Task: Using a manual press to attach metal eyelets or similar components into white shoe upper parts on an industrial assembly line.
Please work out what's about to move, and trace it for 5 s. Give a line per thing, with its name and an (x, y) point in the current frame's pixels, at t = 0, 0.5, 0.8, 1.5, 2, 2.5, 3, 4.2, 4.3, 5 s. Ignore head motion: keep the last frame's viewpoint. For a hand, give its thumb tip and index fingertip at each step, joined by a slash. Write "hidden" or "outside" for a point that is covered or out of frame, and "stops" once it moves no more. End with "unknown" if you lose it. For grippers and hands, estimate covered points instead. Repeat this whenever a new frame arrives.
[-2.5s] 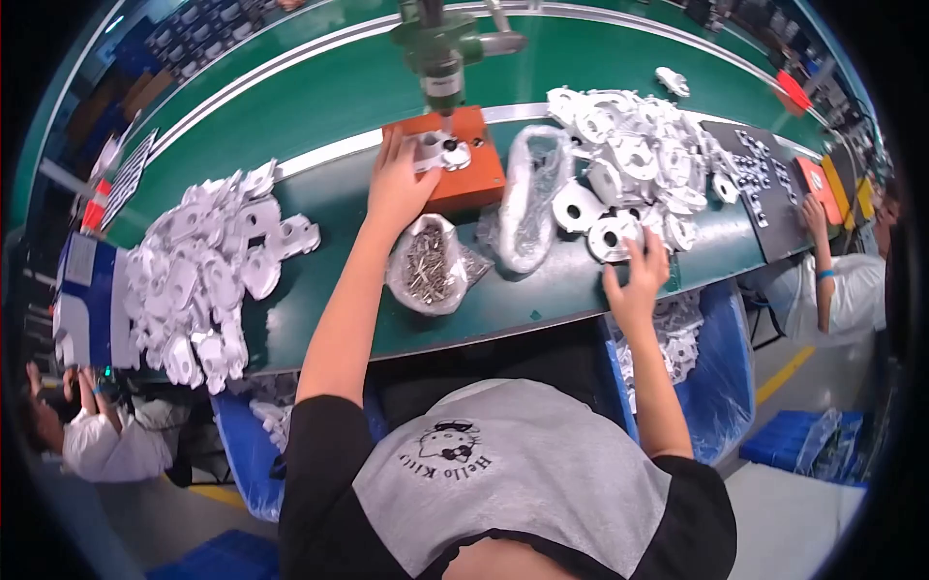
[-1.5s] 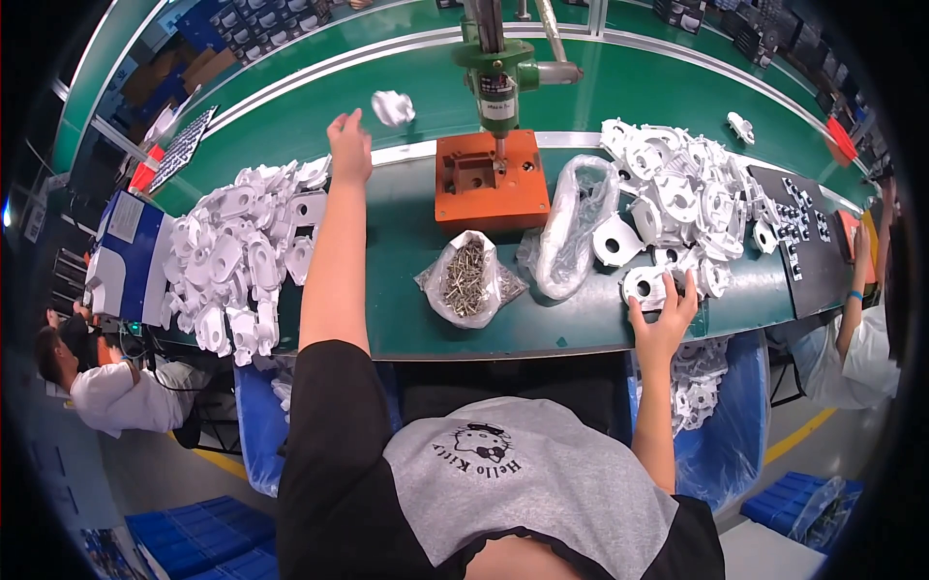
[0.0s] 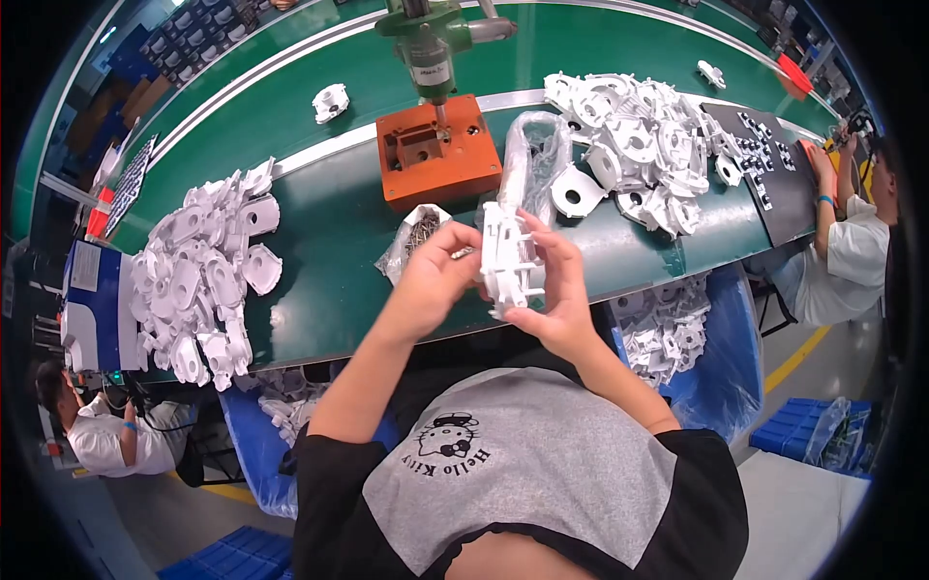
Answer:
white plastic plate with hole: (518, 261) (528, 277) (525, 281) (538, 277) (461, 210) (447, 134) (449, 142) (440, 142) (444, 143) (450, 145)
white plastic housing with socket: (496, 258) (510, 275) (508, 279) (520, 282) (444, 205) (428, 129) stops
small black round cap: hidden hidden hidden hidden hidden hidden (469, 121) (449, 132) stops
left hand: (480, 248)/(485, 242) (497, 259)/(500, 261) (497, 258)/(502, 265) (523, 303)/(520, 242) (439, 238)/(426, 222) (424, 152)/(419, 144) (427, 159)/(422, 154) stops
right hand: (501, 316)/(532, 231) (511, 322)/(538, 237) (504, 327)/(533, 247) (555, 252)/(513, 245) (540, 148)/(538, 137) (538, 132)/(545, 125) (475, 120)/(472, 107) (456, 149)/(450, 136) (460, 152)/(453, 141) (451, 244)/(448, 241)

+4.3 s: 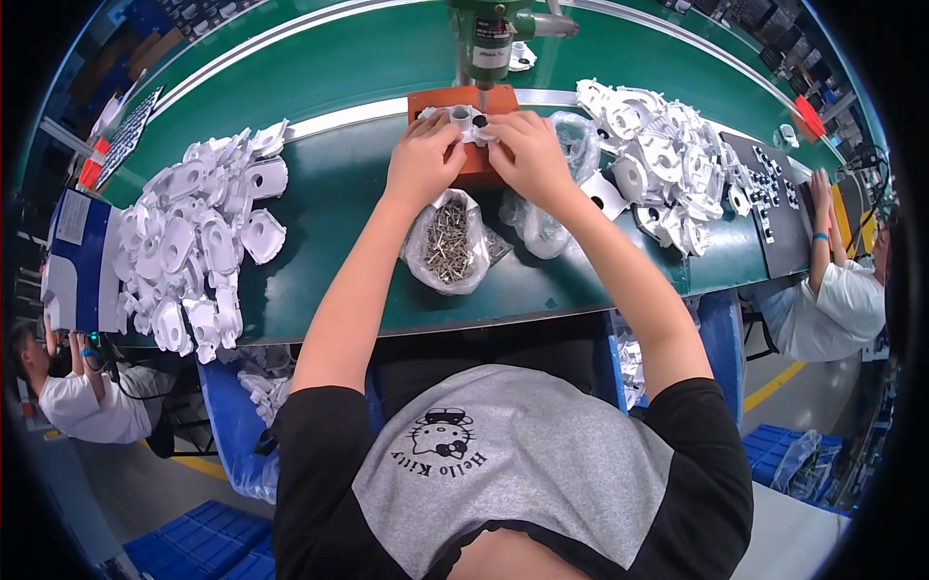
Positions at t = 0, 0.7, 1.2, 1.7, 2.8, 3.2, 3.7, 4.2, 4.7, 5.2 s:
white plastic plate with hole: (476, 129) (482, 132) (485, 131) (485, 131) (482, 129) (483, 131) (485, 132) (480, 134) (497, 134) (493, 136)
metal press lever with red grip: hidden hidden hidden hidden hidden hidden hidden hidden (572, 6) outside
right hand: (493, 141)/(487, 129) (471, 234)/(468, 230) (471, 231)/(469, 228) (470, 229)/(469, 225) (481, 162)/(475, 157) (498, 116)/(502, 112) (485, 111)/(490, 108) (493, 131)/(484, 117) outside outside

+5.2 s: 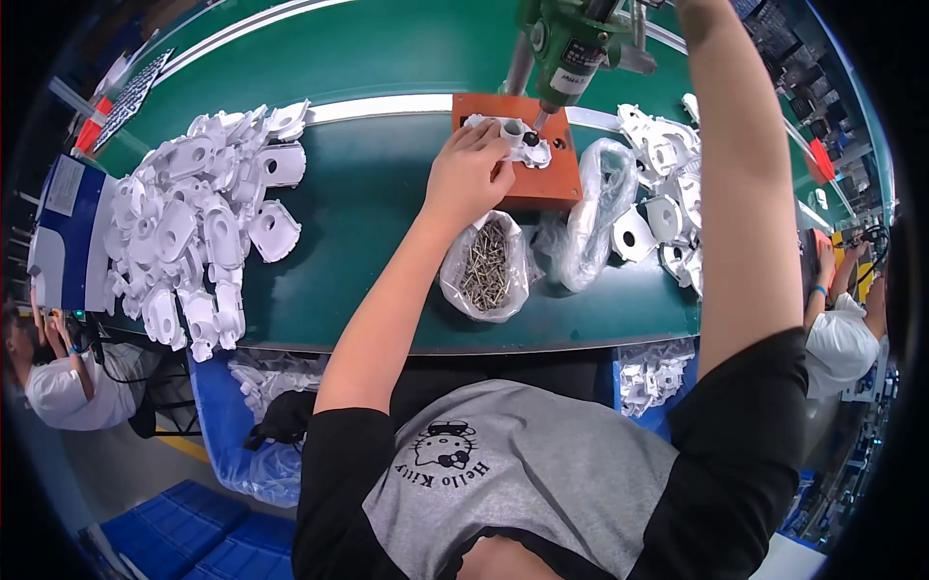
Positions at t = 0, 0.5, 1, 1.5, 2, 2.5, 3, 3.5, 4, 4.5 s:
white plastic plate with hole: (533, 151) (560, 148) (587, 144) (642, 183) (629, 170) (678, 190) (461, 46) (510, 44) stops
white plastic housing with socket: (511, 133) (542, 130) (572, 125) (634, 168) (619, 156) (676, 180) (457, 40) (501, 37) stops
white plastic plate with hole: (631, 236) (631, 236) (631, 236) (631, 236) (631, 236) (645, 259) (649, 266) (653, 298) (634, 306) (596, 304)
white plastic housing with socket: (283, 165) (283, 165) (283, 165) (283, 165) (283, 165) (283, 165) (283, 165) (273, 162) (344, 160) (570, 301)
metal press lever with red grip: (639, 23) (650, 89) (654, 166) (659, 133) (663, 91) (663, 40) stops
left hand: (502, 158)/(501, 149) (497, 160)/(494, 149) (494, 161)/(493, 151) (489, 153)/(481, 127) (489, 155)/(486, 117) (472, 115)/(475, 103) (362, 98)/(339, 73) (277, 158)/(276, 147) (308, 147)/(305, 142) (511, 280)/(517, 259)

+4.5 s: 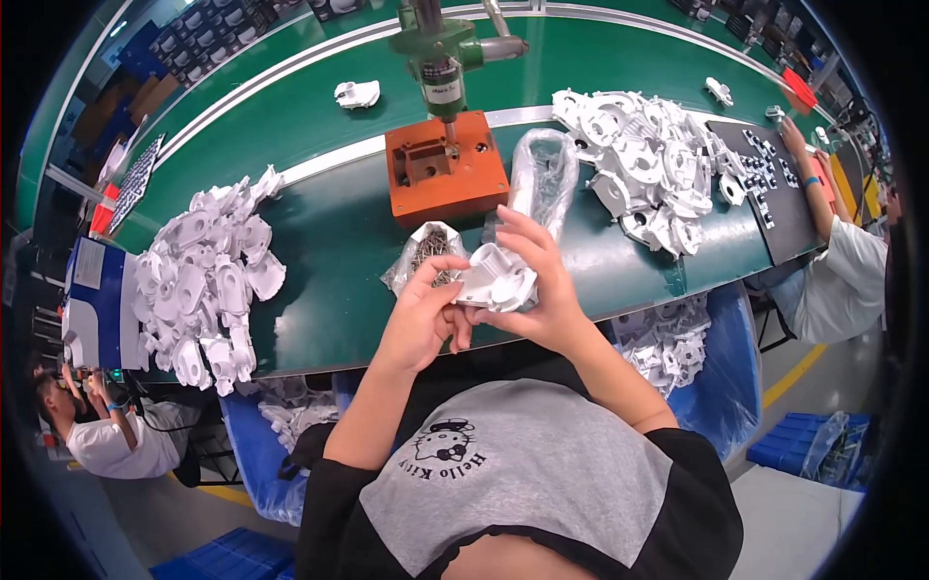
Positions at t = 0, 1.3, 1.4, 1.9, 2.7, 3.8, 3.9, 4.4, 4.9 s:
white plastic plate with hole: (508, 278) (517, 266) (521, 267) (506, 267) (462, 252) (460, 147) (459, 150) (462, 155) (462, 160)
white plastic housing with socket: (485, 281) (496, 268) (501, 269) (491, 262) (436, 255) (435, 144) (434, 146) stops
small black round cap: hidden hidden hidden hidden hidden hidden hidden (565, 141) (521, 136)
left hand: (452, 278)/(458, 259) (505, 310)/(488, 280) (509, 309)/(492, 280) (498, 303)/(488, 289) (450, 288)/(432, 282) (438, 167)/(429, 157) (442, 170)/(430, 160) (444, 171)/(434, 162) (444, 174)/(436, 166)
right hand: (482, 311)/(511, 226) (494, 284)/(505, 226) (498, 285)/(510, 226) (493, 287)/(499, 228) (557, 161)/(562, 154) (566, 171)/(569, 171) (566, 170)/(569, 170) (559, 146)/(562, 141) (523, 130)/(528, 127)

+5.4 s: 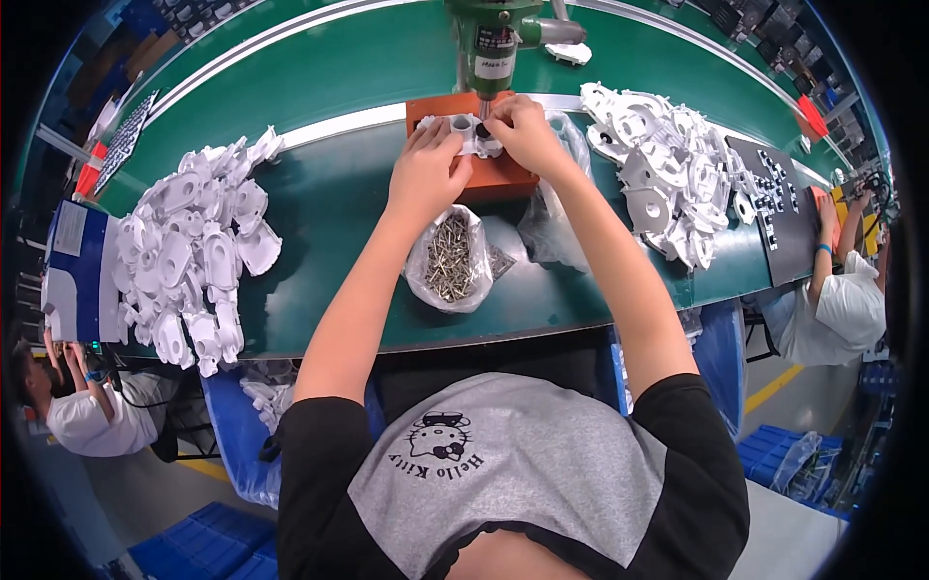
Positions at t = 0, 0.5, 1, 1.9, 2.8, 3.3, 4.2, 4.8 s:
right hand: (487, 123)/(488, 123) (489, 124)/(499, 105) (464, 244)/(460, 236) (456, 281)/(454, 274) (447, 276)/(451, 266) (461, 247)/(460, 239) (497, 124)/(503, 122) (495, 125)/(500, 124)

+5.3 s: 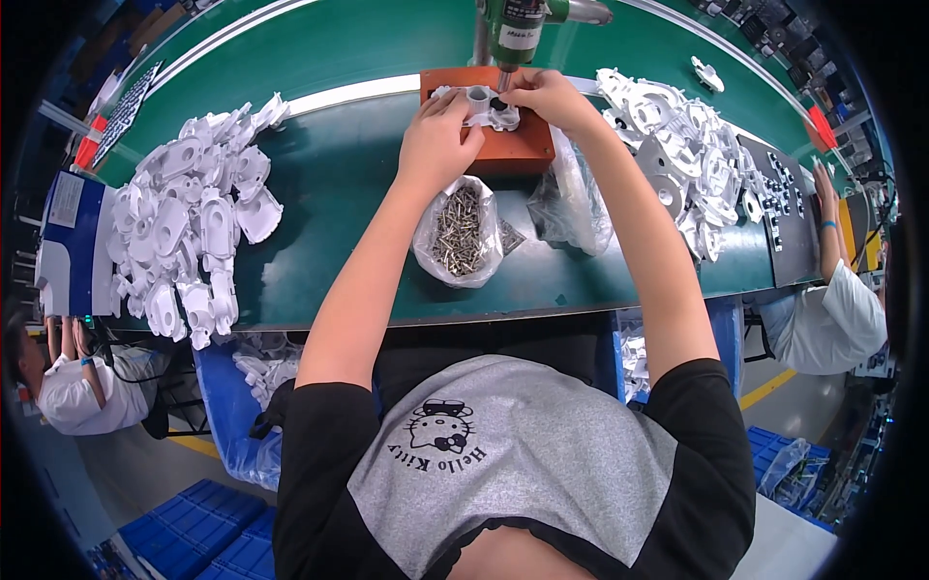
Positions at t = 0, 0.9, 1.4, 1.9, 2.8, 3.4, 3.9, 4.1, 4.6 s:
white plastic plate with hole: (502, 117) (489, 120) (507, 115) (496, 121) (493, 113) (500, 113) (437, 78) (414, 32) (405, 37)
white plastic housing with socket: (478, 100) (464, 105) (482, 98) (470, 105) (468, 99) (474, 102) (416, 71) (400, 29) (391, 38)
metal press lever with red grip: hidden outside outside (690, 14) hidden hidden hidden outside outside
left hand: (471, 121)/(467, 100) (463, 132)/(456, 111) (478, 125)/(472, 107) (463, 134)/(458, 105) (464, 125)/(454, 107) (471, 118)/(465, 83) (380, 48)/(386, 45) (398, 38)/(391, 17) (333, 121)/(318, 100)
right hand: (500, 96)/(504, 96) outside unknown

